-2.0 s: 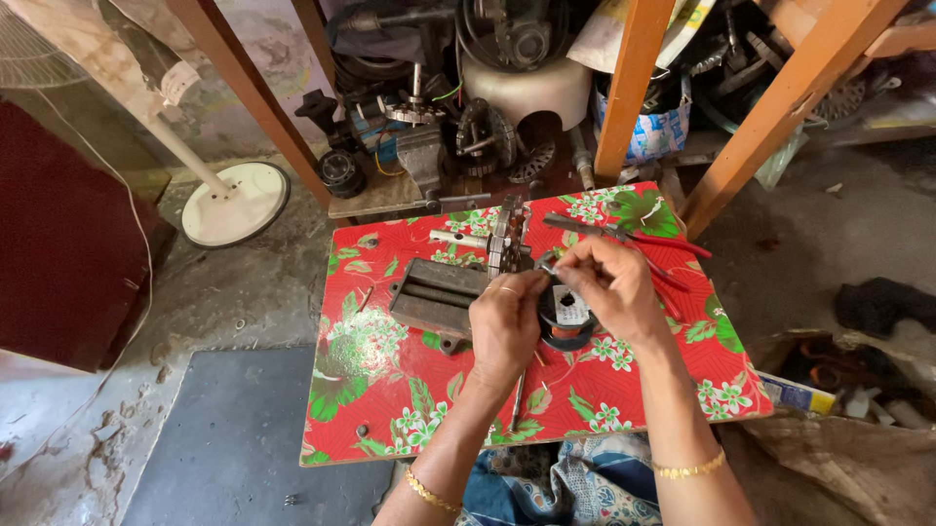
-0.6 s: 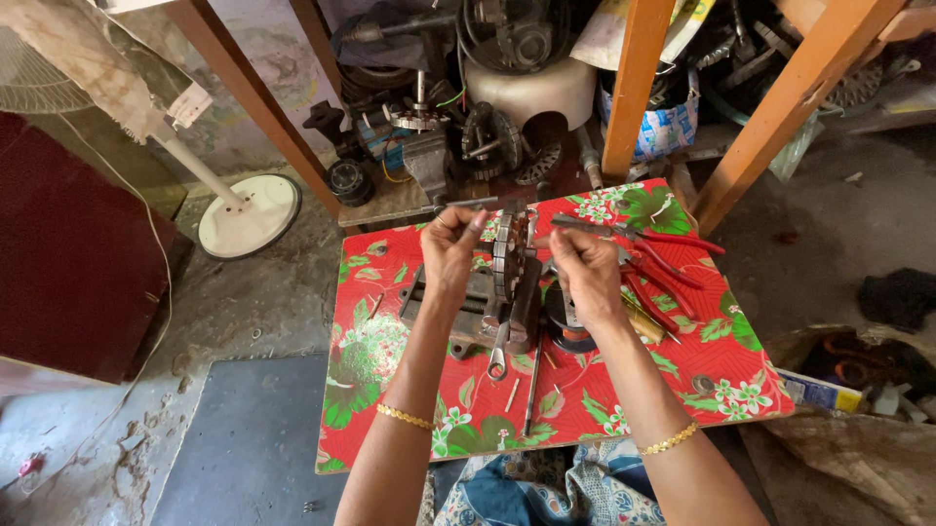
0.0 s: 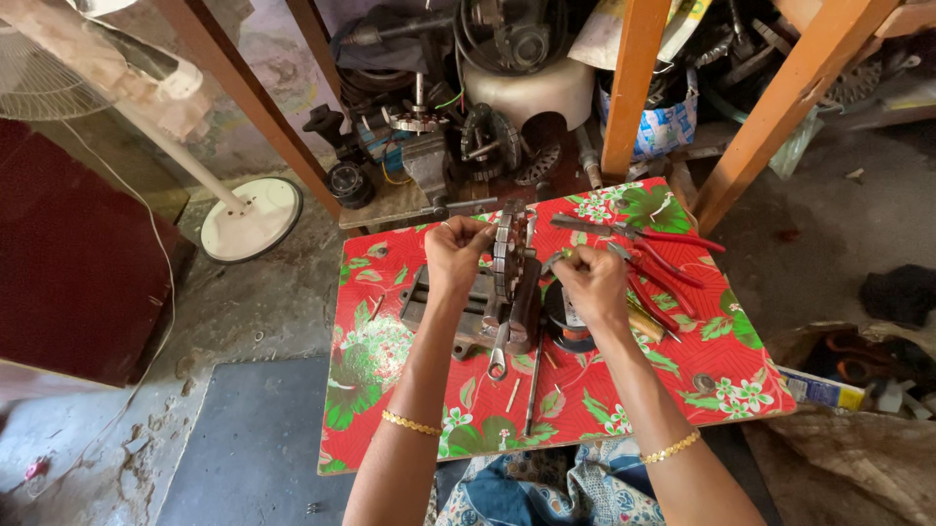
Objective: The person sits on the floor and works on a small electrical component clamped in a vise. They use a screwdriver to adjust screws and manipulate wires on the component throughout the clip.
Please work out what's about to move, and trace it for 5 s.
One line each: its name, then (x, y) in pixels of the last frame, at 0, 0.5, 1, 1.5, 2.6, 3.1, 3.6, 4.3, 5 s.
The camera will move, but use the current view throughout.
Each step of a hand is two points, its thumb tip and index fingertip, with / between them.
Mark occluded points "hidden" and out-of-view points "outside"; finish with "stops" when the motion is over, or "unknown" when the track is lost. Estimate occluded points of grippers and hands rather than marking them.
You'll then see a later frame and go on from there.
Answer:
thin copper wire: (532, 251) (538, 280) (527, 243) (516, 243) (521, 245) (557, 289) (530, 271) (509, 236) (517, 238)
left hand: (492, 228)/(488, 229) (496, 218)/(491, 216) (518, 250)/(493, 224) (511, 258)/(489, 229) (508, 260)/(491, 237) (548, 298)/(551, 261) (519, 277)/(518, 280) (498, 208)/(492, 219) (484, 221)/(481, 227)
right hand: (564, 264)/(565, 278) (564, 333)/(581, 334) (533, 244)/(532, 236) (517, 243)/(518, 247) (529, 248)/(530, 244) (556, 299)/(548, 290) (539, 279)/(529, 252) (521, 258)/(516, 248) (532, 248)/(525, 254)

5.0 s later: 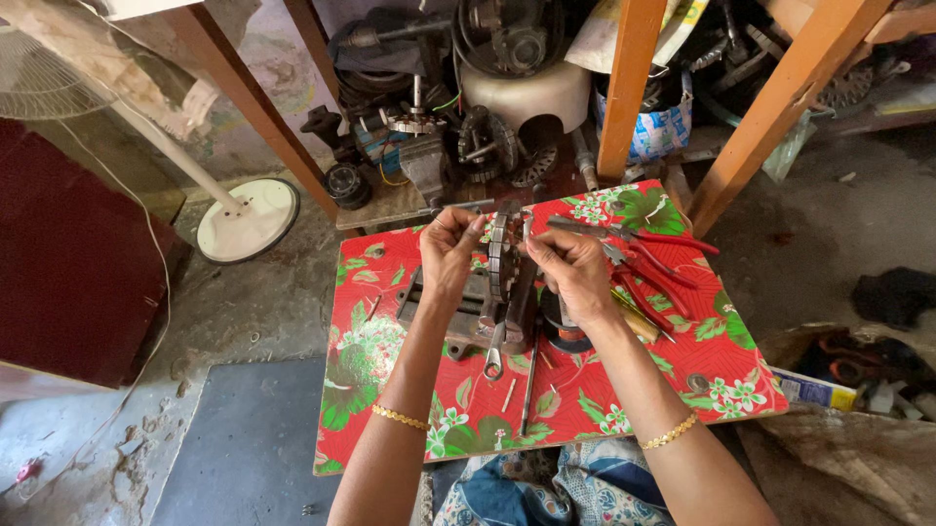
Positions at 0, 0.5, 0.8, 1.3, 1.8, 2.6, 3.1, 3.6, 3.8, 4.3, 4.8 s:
thin copper wire: (516, 235) (506, 217) (523, 245) (542, 290) (507, 242) (506, 239) (502, 235) (497, 217) (490, 216) (532, 235) (522, 272)
left hand: (483, 218)/(480, 225) (480, 216)/(480, 223) (489, 222)/(487, 224) (532, 281)/(550, 256) (496, 248)/(497, 256) (481, 205)/(482, 211) (472, 218)/(474, 225) (479, 217)/(480, 225) (475, 211)/(477, 222) (492, 223)/(488, 222) (492, 242)/(495, 221)
right hand: (531, 245)/(524, 251) (531, 218)/(529, 220) (540, 253)/(539, 256) (544, 318)/(545, 321) (527, 246)/(519, 241) (514, 255)/(513, 246) (522, 240)/(517, 241) (544, 214)/(530, 222) (535, 223)/(519, 230) (551, 236)/(552, 263) (527, 284)/(532, 300)

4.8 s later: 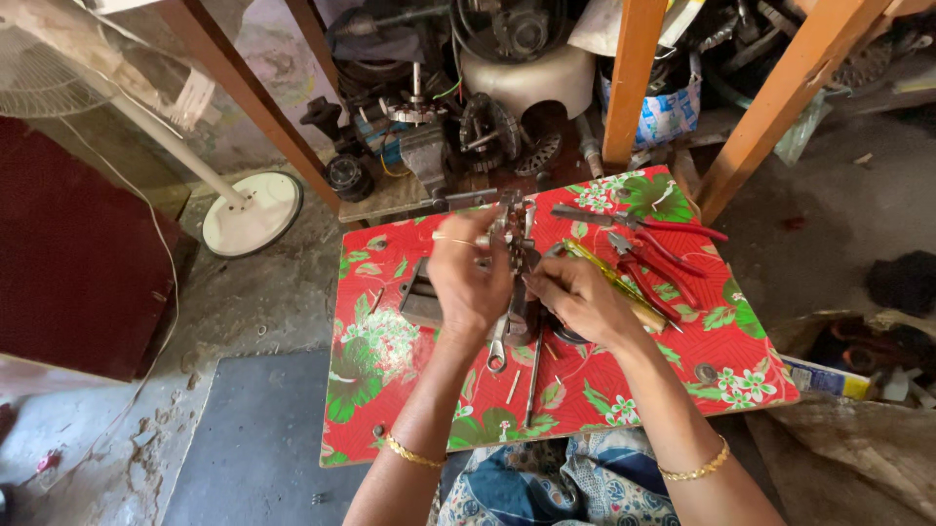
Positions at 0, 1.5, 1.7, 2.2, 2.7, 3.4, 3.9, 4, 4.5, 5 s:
thin copper wire: (524, 269) (520, 229) (533, 221) (539, 229) (534, 280) (503, 234) (499, 236) (501, 235) (503, 227) (502, 210)
left hand: (493, 238)/(495, 217) (485, 200)/(483, 208) (488, 211)/(488, 217) (491, 220)/(490, 227) (510, 284)/(518, 256) (495, 225)/(498, 231) (481, 210)/(480, 216) stops
right hand: (529, 280)/(533, 296) (536, 234)/(524, 239) (553, 226)/(547, 228) (600, 215)/(591, 232) (546, 284)/(551, 307) (525, 252)/(526, 240) (514, 250)/(520, 233) (516, 251)/(521, 234) (518, 231)/(525, 233) (523, 208)/(530, 218)

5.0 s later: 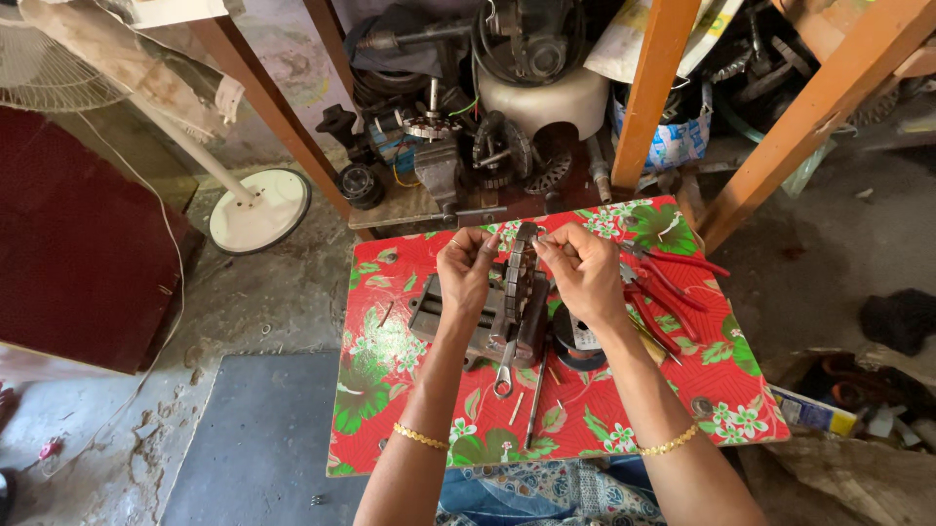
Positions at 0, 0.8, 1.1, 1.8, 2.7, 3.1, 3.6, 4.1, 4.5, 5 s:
thin copper wire: (518, 241) (538, 255) (537, 286) (552, 295) (522, 266) (526, 253) (564, 288) (584, 299) (596, 301) (560, 271)
round metal fan stator with shaft: (521, 269) (521, 269) (521, 269) (521, 269) (521, 269) (521, 269) (521, 269) (527, 249) (532, 252) (526, 246)
left hand: (495, 236)/(494, 244) (505, 254)/(502, 247) (500, 250)/(493, 242) (543, 300)/(536, 299) (504, 237)/(500, 245) (499, 244)/(496, 251) (521, 254)/(507, 242) (548, 273)/(549, 256) (552, 283)/(544, 275) (542, 281)/(544, 270)
right hand: (540, 242)/(546, 253) (557, 261)/(561, 271) (567, 308)/(557, 302) (559, 286)/(562, 292) (535, 287)/(529, 278) (542, 262)/(543, 269) (586, 296)/(584, 301) (610, 314)/(606, 314) (647, 303)/(628, 310) (574, 266)/(558, 231)

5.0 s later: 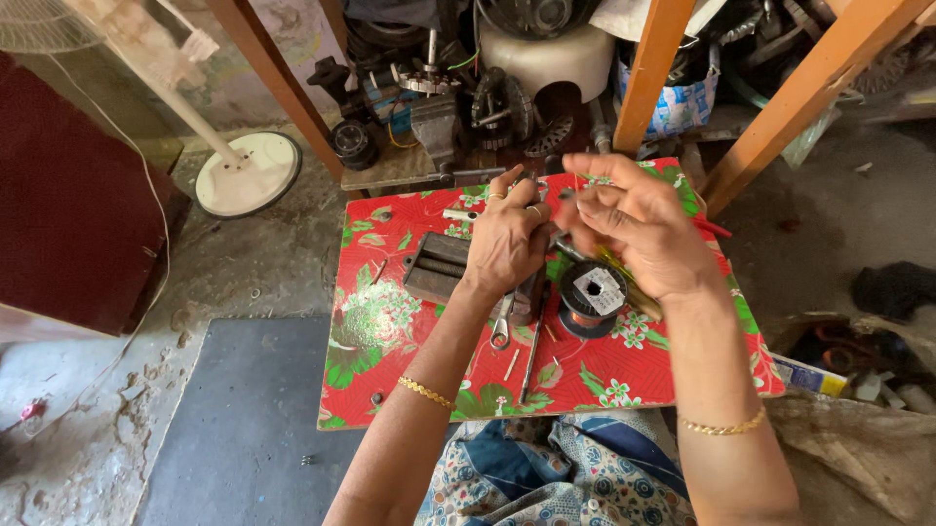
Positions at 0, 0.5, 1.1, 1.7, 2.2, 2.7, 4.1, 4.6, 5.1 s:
thin copper wire: (570, 212) (569, 233) (577, 275) (561, 255) (568, 262) (586, 247) (602, 196) (577, 263) (578, 225)
right hand: (587, 205)/(570, 171) (607, 246)/(590, 179) (613, 314)/(589, 288) (568, 259)/(571, 254) (583, 268)/(588, 261) (608, 257)/(614, 232) (642, 162)/(648, 169) (605, 278)/(598, 271) (598, 232)/(597, 224)

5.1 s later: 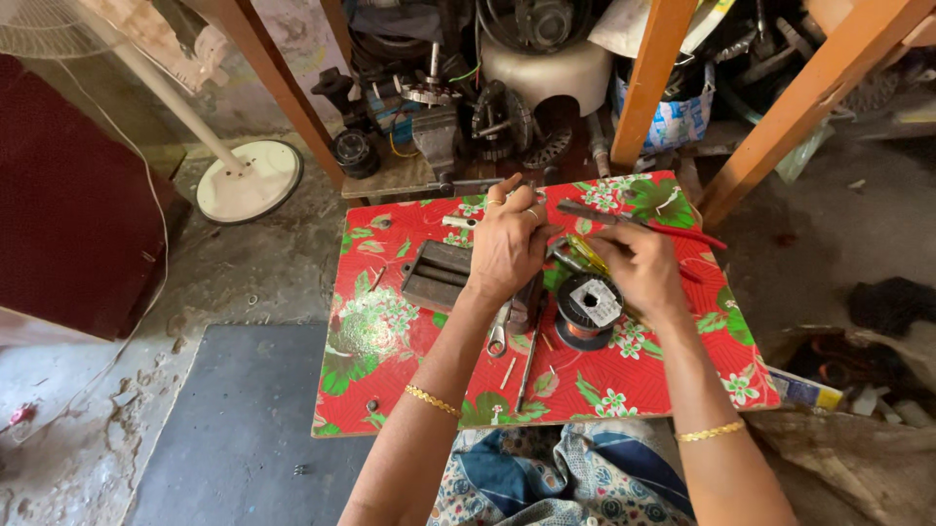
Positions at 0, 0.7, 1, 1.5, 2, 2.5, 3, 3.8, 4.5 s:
thin copper wire: (578, 237) (543, 226) (539, 228) (539, 232) (544, 240) (548, 258) (542, 269) (531, 256) (528, 274)
round metal fan stator with shaft: hidden (527, 197) (525, 196) (527, 221) (523, 221) (529, 220) (525, 220) (520, 226) (515, 238)
left hand: (555, 229)/(544, 220) (542, 236)/(547, 223) (541, 240)/(553, 209) (549, 267)/(502, 185) (519, 246)/(498, 216) (550, 245)/(503, 210) (535, 224)/(495, 189) (518, 258)/(513, 243) (540, 297)/(541, 286)
right hand: (597, 243)/(596, 236) (550, 230)/(554, 204) (547, 229)/(546, 224) (547, 238)/(539, 229) (555, 252)/(549, 240) (564, 275)/(556, 268) (554, 276)/(553, 276) (537, 270)/(538, 239) (535, 286)/(523, 266)

